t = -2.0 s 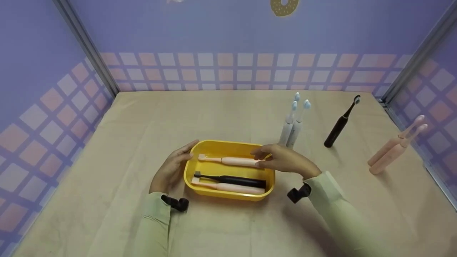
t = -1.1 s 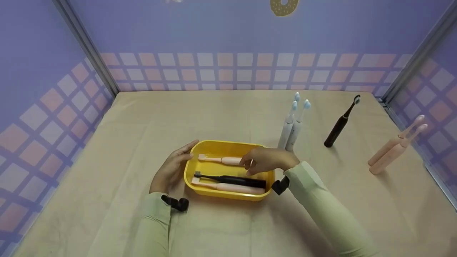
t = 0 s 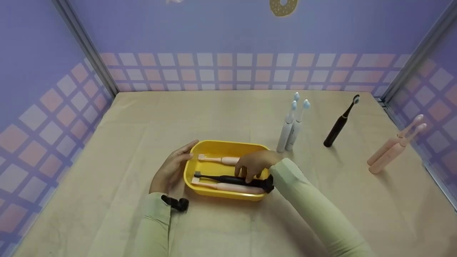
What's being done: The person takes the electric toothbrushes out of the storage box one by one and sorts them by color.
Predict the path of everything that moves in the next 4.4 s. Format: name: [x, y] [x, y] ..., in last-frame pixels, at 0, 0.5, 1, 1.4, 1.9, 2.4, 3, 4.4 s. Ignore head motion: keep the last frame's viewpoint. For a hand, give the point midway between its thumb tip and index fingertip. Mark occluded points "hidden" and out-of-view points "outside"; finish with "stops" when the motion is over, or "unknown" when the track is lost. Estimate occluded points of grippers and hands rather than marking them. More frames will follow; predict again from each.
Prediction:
black electric toothbrush: [231, 180] [230, 180] [230, 180] [231, 180] [231, 180] [233, 177] [235, 169] [247, 144]
right hand: [238, 177] [239, 177] [239, 178] [240, 179] [241, 180] [242, 177] [244, 170] [253, 150]

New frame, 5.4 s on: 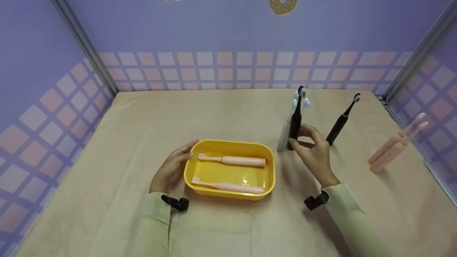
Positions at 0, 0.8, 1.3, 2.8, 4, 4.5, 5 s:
black electric toothbrush: [296, 120] [322, 118] [330, 121] [336, 126] stops
right hand: [291, 130] [315, 126] [322, 128] [327, 133] [334, 127] [321, 128] [295, 130]

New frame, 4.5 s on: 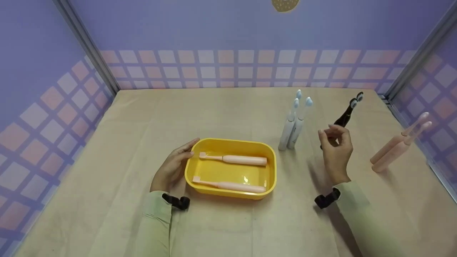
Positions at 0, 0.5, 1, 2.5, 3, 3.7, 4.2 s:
right hand: [323, 127] [297, 129] [271, 134] [243, 147] [241, 149] [243, 153] [245, 155]

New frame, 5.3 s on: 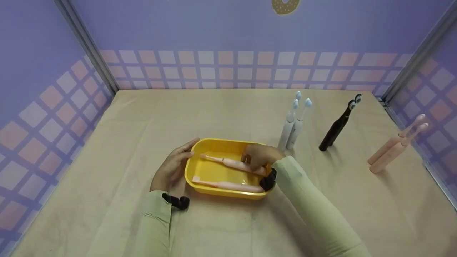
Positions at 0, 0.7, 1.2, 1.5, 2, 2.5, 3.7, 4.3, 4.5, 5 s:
pink electric toothbrush: [233, 164] [233, 165] [233, 166] [233, 166] [233, 162] [235, 157] [249, 135] [266, 125] [272, 123] [294, 119]
right hand: [244, 163] [244, 165] [243, 166] [243, 166] [243, 164] [246, 161] [257, 145] [270, 137] [275, 136] [290, 134]

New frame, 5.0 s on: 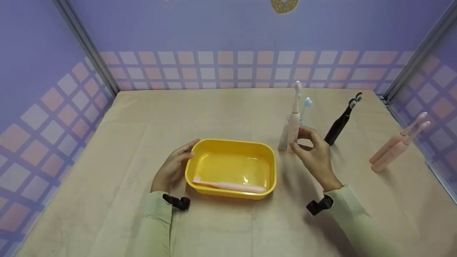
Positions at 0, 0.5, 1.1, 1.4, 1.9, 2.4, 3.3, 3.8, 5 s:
pink electric toothbrush: [294, 119] [320, 121] [343, 126] [352, 132] [367, 136] [375, 140] [390, 148] [401, 151] [407, 156]
right hand: [291, 133] [311, 133] [332, 137] [340, 142] [354, 146] [363, 148] [378, 155] [388, 161] [389, 164]

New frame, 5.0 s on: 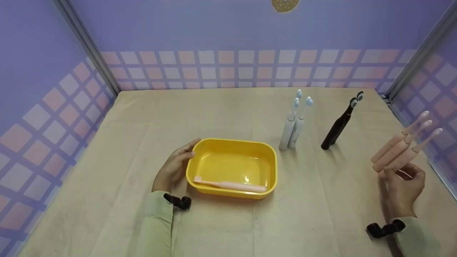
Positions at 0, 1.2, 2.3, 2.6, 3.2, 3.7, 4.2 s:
right hand: [391, 163] [401, 158] [379, 147] [361, 141] [326, 135] [298, 135] [270, 140]

